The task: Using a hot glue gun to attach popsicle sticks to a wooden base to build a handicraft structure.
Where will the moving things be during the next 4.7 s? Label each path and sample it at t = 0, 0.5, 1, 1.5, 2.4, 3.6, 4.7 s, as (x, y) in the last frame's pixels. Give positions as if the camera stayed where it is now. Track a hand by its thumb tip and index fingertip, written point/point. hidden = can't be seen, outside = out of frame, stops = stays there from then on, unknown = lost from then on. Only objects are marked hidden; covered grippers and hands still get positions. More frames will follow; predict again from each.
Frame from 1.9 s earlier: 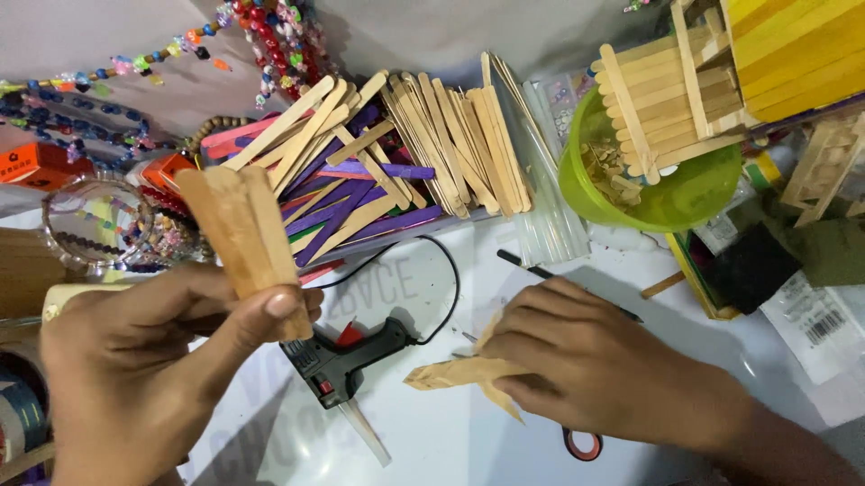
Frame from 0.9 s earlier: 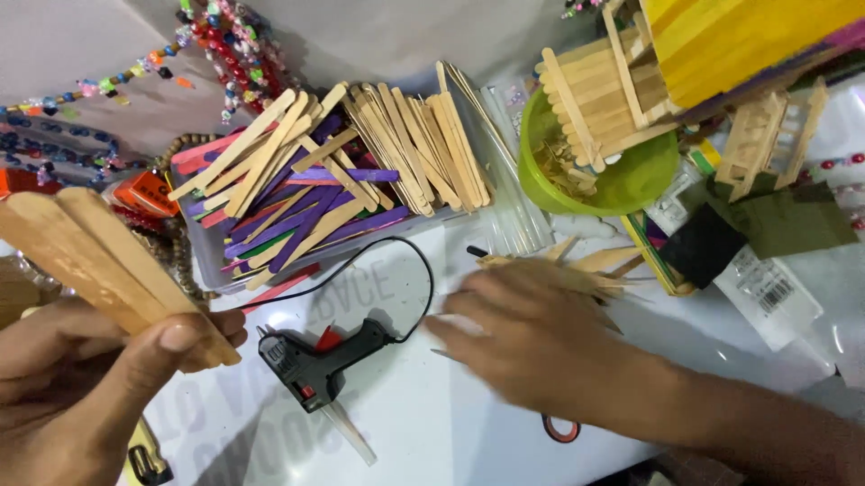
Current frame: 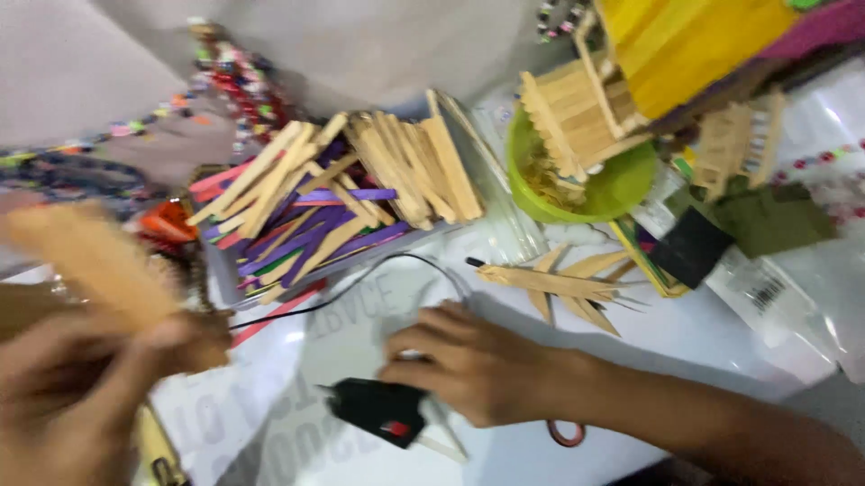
panel of wooden popsicle sticks: (115, 277) (380, 298) (445, 320) stops
black hot glue gun: (378, 408) (560, 271) (525, 269) (531, 271) (522, 268) (512, 266) (524, 266)
left hand: (186, 322)/(171, 337) (387, 325)/(386, 346) (444, 351)/(432, 370) (448, 351)/(444, 325) (437, 333)/(434, 301) (449, 343)/(433, 303) (447, 347)/(433, 309)
right hand: (427, 367)/(387, 376) (512, 308)/(502, 264) (472, 298)/(491, 281) (475, 288)/(492, 277) (468, 288)/(491, 280) (463, 291)/(488, 278) (472, 289)/(491, 280)

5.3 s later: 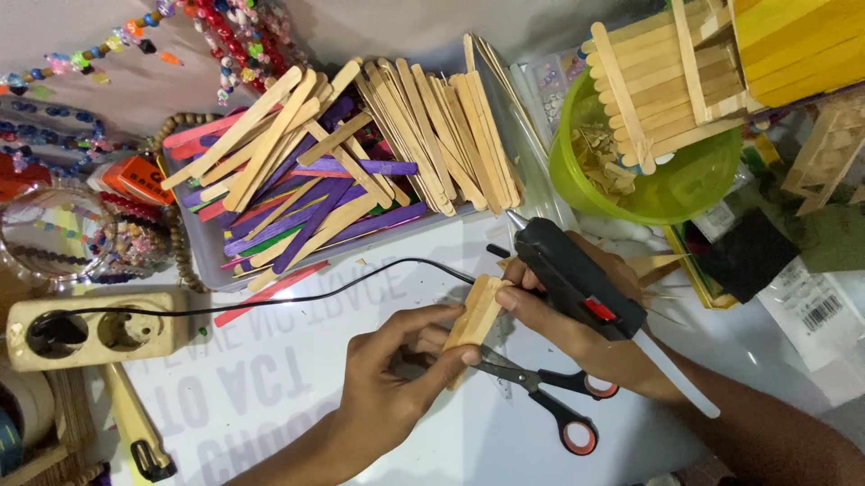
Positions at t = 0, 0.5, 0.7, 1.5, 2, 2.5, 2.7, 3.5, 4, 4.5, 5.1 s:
panel of wooden popsicle sticks: (473, 321) (472, 320) (470, 320) (436, 299) (435, 303) (438, 309) (440, 309) (440, 309) (442, 315) (444, 316) (435, 318)
black hot glue gun: (578, 279) (576, 292) (573, 292) (541, 349) (537, 351) (556, 335) (561, 332) (549, 343) (548, 338) (542, 345) (521, 358)
left hand: (474, 356)/(461, 313) (470, 352)/(458, 310) (469, 351)/(456, 311) (438, 338)/(419, 292) (436, 343)/(416, 297) (440, 346)/(421, 301) (441, 346)/(425, 303) (440, 349)/(424, 302) (444, 353)/(427, 307) (444, 358)/(425, 311) (428, 358)/(417, 308)
right hand: (503, 291)/(529, 285) (504, 293)/(531, 289) (504, 294)/(524, 287) (495, 380)/(516, 321) (496, 389)/(502, 309) (518, 368)/(515, 289) (516, 367)/(524, 291) (504, 377)/(516, 297) (500, 364)/(508, 283) (485, 350)/(512, 300) (504, 324)/(508, 307)

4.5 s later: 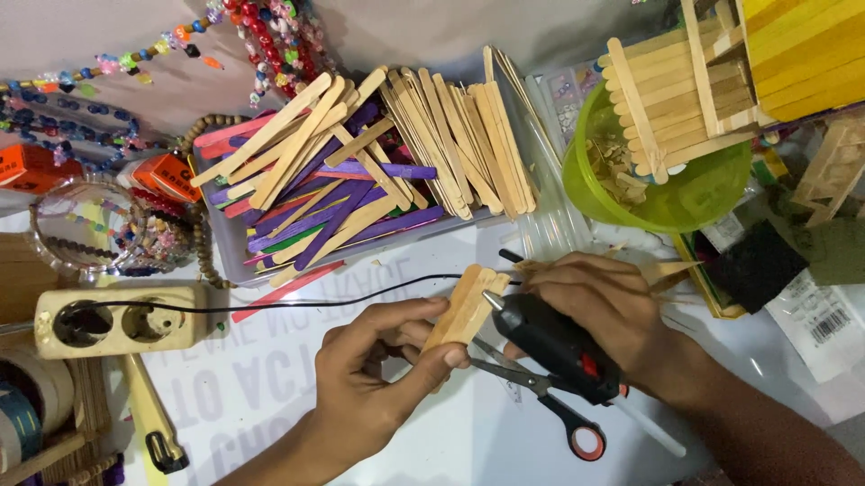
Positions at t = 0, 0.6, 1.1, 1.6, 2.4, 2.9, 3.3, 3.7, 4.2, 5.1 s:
panel of wooden popsicle sticks: (461, 315) (453, 316) (451, 323) (447, 320) stops
black hot glue gun: (556, 346) (535, 359) (534, 369) (532, 367) (539, 358) (555, 343) (540, 353) (528, 365) (519, 371) (541, 353)
left hand: (461, 355)/(443, 310) (446, 355)/(437, 306) (442, 362)/(439, 310) (437, 355)/(433, 304) stops
right hand: (500, 350)/(526, 301) (519, 325)/(522, 308) (509, 333)/(524, 320) (514, 322)/(523, 312) (528, 312)/(535, 306) (531, 310)/(549, 294) (521, 312)/(530, 299) (520, 314)/(524, 313) (515, 326)/(514, 317) (531, 318)/(534, 301)

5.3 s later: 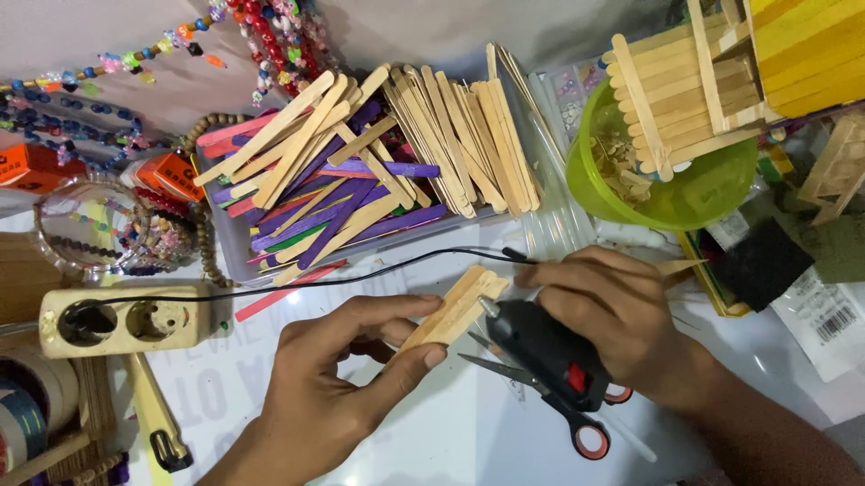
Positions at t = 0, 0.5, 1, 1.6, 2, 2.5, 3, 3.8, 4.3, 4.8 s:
panel of wooden popsicle sticks: (447, 315) (448, 312) (449, 310) (449, 310) (449, 308) (449, 309) (448, 308) (453, 311) (476, 330) (478, 333)
black hot glue gun: (547, 351) (550, 345) (540, 351) (529, 369) (554, 348) (558, 347) (560, 342) (596, 337) (606, 323) (610, 324)
left hand: (435, 352)/(432, 304) (435, 349)/(431, 299) (438, 349)/(434, 299) (438, 347)/(434, 297) (438, 347)/(434, 300) (438, 348)/(435, 301) (437, 346)/(434, 299) (442, 348)/(439, 302) (468, 362)/(470, 313) (472, 364)/(473, 314)
right hand: (524, 324)/(541, 301) (520, 319)/(536, 294) (520, 315)/(530, 298) (504, 345)/(520, 318) (518, 328)/(537, 296) (496, 353)/(535, 288) (495, 350)/(538, 293) (533, 347)/(548, 287) (531, 318)/(535, 283) (531, 316)/(540, 294)

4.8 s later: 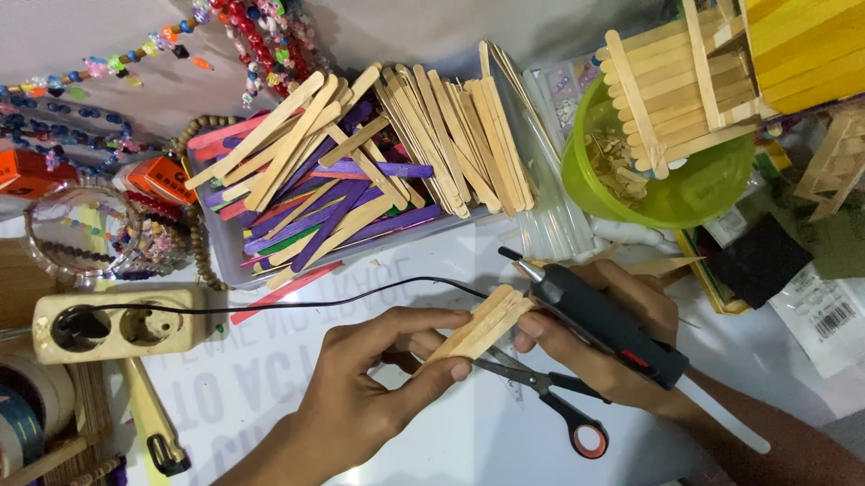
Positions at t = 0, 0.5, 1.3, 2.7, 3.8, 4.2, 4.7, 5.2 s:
black hot glue gun: (605, 324) (606, 325) (603, 324) (591, 323) (580, 327) stops
right hand: (526, 317)/(535, 294) (525, 319)/(536, 305) (524, 316)/(528, 282) (520, 315)/(522, 281) (513, 314)/(516, 321) (515, 316)/(517, 306) stops

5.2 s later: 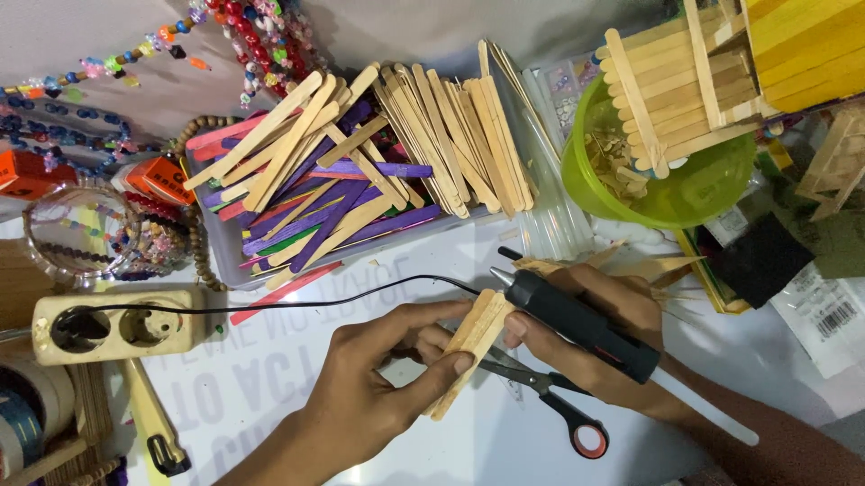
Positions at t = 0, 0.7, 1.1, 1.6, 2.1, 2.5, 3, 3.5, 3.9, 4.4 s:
panel of wooden popsicle sticks: (469, 347) (469, 348) (470, 348) (470, 349) (469, 349) (474, 325) (493, 297) (472, 269) stops
black hot glue gun: (582, 325) (582, 325) (584, 325) (582, 326) (581, 323) (601, 306) (643, 278) (577, 337) (549, 360) (550, 362)
left hand: (468, 362)/(473, 306) (469, 361)/(475, 308) (469, 362)/(476, 310) (469, 362)/(475, 307) (469, 362)/(475, 306) (470, 366)/(464, 296) (442, 347)/(446, 304) (425, 332)/(422, 294) (428, 338)/(424, 301) (432, 342)/(427, 307)
right hand: (510, 319)/(515, 308) (511, 317)/(512, 300) (510, 318)/(512, 294) (510, 321)/(513, 285) (509, 319)/(512, 278) (526, 304)/(535, 284) (559, 272)/(559, 257) (526, 337)/(536, 303) (497, 363)/(532, 337) (489, 365)/(544, 343)

